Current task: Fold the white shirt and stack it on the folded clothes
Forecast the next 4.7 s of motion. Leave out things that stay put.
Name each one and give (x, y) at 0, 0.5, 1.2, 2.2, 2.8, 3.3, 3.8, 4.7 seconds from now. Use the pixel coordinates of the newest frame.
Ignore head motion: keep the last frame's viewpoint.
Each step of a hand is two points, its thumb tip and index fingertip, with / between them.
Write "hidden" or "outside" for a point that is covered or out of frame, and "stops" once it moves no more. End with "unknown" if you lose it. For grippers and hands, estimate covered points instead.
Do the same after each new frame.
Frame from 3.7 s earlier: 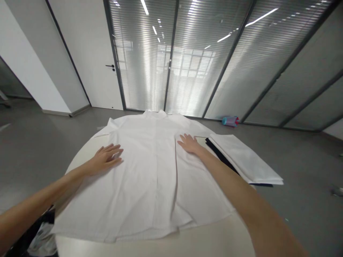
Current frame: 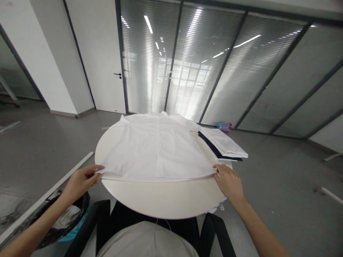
white button-up shirt: (158, 146) (158, 146) (158, 146) (159, 154) stops
left hand: (101, 174)/(103, 170) (121, 175)/(127, 167) (155, 177)/(154, 179) unknown
right hand: (217, 172)/(214, 169) (197, 175)/(190, 167) (164, 176)/(165, 179) (160, 126)/(160, 127) (157, 126)/(159, 126) stops

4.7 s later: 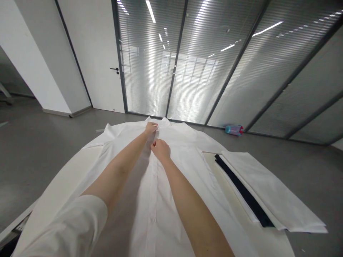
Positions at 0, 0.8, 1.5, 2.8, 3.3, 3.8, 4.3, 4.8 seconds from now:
left hand: (159, 126)/(158, 125) (154, 127)/(155, 124) (149, 125)/(149, 123) (148, 120)/(149, 119) (147, 132)/(145, 124) (148, 132)/(151, 125) (147, 130)/(149, 127) (154, 132)/(155, 128)
right hand: (154, 144)/(154, 146) (154, 144)/(154, 145) (153, 144)/(153, 145) (153, 144)/(153, 146) (168, 130)/(171, 125) (167, 133)/(167, 127) (163, 133)/(166, 134) (161, 132)/(165, 130)

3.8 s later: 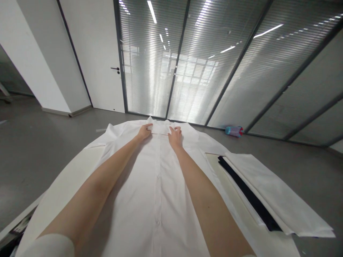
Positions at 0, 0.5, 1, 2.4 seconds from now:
right hand: (169, 134)/(169, 127) (165, 134)/(168, 134) (164, 132)/(167, 131) (218, 147)/(219, 144)

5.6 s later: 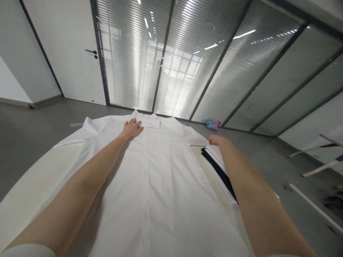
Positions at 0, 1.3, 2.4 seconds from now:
left hand: (142, 128)/(141, 124) (148, 116)/(147, 115) unknown
right hand: (212, 145)/(210, 145) (192, 118)/(188, 116) (161, 162)/(160, 161)

